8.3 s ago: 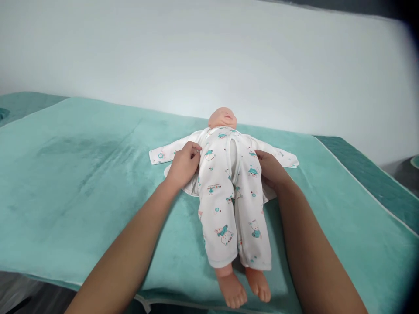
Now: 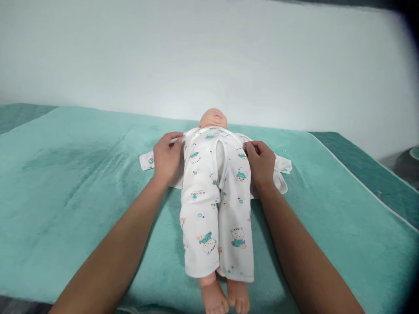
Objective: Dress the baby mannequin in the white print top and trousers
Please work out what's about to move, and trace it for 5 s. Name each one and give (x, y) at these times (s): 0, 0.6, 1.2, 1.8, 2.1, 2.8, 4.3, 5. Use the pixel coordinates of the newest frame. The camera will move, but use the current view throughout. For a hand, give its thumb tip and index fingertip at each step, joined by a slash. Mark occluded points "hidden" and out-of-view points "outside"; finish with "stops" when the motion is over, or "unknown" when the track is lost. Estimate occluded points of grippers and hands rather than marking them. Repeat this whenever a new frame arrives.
white print baby trousers: (214, 194) (213, 196) (214, 196) (219, 262) (221, 300) (221, 282) (234, 254) (238, 285)
left hand: (183, 139)/(186, 135) (200, 134)/(195, 139) (187, 151)/(192, 145) (192, 283)/(198, 268) (184, 303)/(187, 299) outside/(218, 304) (239, 305)/(241, 308) outside/(227, 308)
right hand: (249, 145)/(244, 146) (225, 133)/(229, 139) (239, 146)/(236, 139) (253, 304)/(250, 281) (212, 303)/(212, 281) (225, 304)/(217, 313) (272, 307)/outside (289, 303)/(281, 304)

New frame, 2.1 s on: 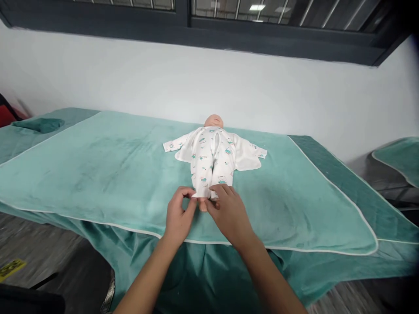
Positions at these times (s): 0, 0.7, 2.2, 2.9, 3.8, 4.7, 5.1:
white print baby trousers: (210, 163) (210, 161) (219, 164) (219, 165) (216, 166) (215, 166) (209, 171)
left hand: (195, 196)/(196, 195) (203, 211)/(210, 195) (221, 205)/(222, 207) (213, 205)/(215, 201) (200, 163)/(204, 158) (201, 163)/(202, 164) (191, 168)/(192, 175)
right hand: (208, 200)/(208, 192) (214, 200)/(210, 201) (238, 209)/(237, 211) (246, 206)/(244, 210) (229, 168)/(227, 168) (227, 173)/(224, 173) (232, 177)/(230, 181)

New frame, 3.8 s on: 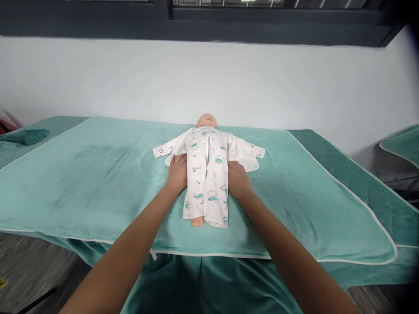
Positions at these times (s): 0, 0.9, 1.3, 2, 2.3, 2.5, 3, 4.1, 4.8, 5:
white print baby trousers: (206, 174) (204, 174) (201, 183) stops
white print baby top: (238, 150) (238, 150) (238, 150) (225, 149) (211, 146) (212, 148) (207, 149) (205, 153) (205, 153) (199, 149)
left hand: (192, 169)/(196, 163) (192, 169)/(194, 169) (182, 176)/(183, 183) (168, 170)/(170, 166) (168, 169)/(168, 164) (168, 168)/(168, 163) (168, 167)/(165, 163) (171, 165)/(167, 162) (169, 159)/(169, 157) (188, 150)/(190, 147)
right hand: (223, 173)/(221, 173) (221, 179)/(218, 178) (226, 183)/(225, 187) (233, 143)/(236, 142) (213, 171)/(211, 167) (222, 174)/(222, 176) (214, 146)/(212, 145) (197, 129)/(199, 126) (192, 132)/(191, 136) (198, 124)/(195, 125)

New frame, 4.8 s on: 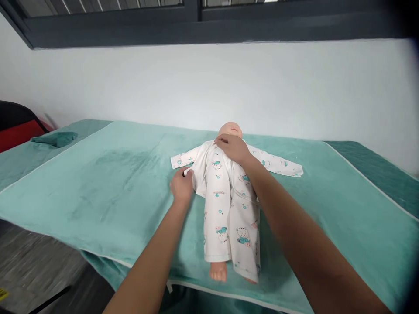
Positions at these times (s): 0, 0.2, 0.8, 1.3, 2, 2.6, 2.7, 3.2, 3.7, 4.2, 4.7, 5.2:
left hand: (190, 169)/(189, 167) (216, 165)/(219, 161) (227, 135)/(228, 136) (234, 128)/(233, 132) (231, 132)/(232, 132) (233, 133)/(232, 131) (233, 133)/(232, 130) (228, 137)/(233, 134) (225, 139)/(228, 140) (233, 142)/(230, 147) (235, 140)/(233, 145) (234, 140)/(236, 143)
right hand: (218, 141)/(215, 144) (226, 133)/(221, 133) (231, 139)/(240, 141) (238, 129)/(236, 132) (232, 134)/(232, 136) (228, 140)/(231, 132) (228, 140)/(231, 131) (230, 141)/(235, 134) (238, 153)/(246, 151) (235, 143)/(238, 149) (235, 141)/(238, 148) (234, 148)/(236, 145)

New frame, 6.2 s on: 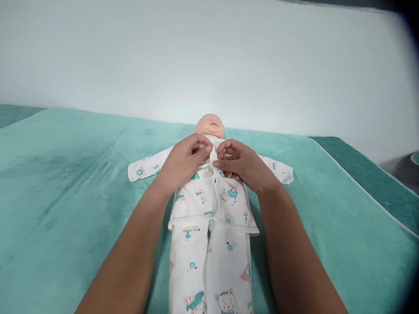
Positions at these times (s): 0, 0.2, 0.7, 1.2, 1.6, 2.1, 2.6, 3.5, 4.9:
left hand: (212, 149)/(213, 149) (215, 152)/(215, 148) (211, 161)/(214, 156) (211, 180)/(208, 183) (211, 174)/(209, 176) (214, 176)/(209, 177) (216, 177)/(212, 178) (220, 181)/(213, 177) (210, 157)/(213, 158)
right hand: (215, 164)/(221, 155) (217, 155)/(219, 153) (216, 153)/(223, 161) (225, 195)/(227, 195) (218, 186)/(222, 194) (220, 187)/(237, 198) (215, 176)/(227, 195) (216, 189)/(218, 186) (241, 136)/(237, 138)

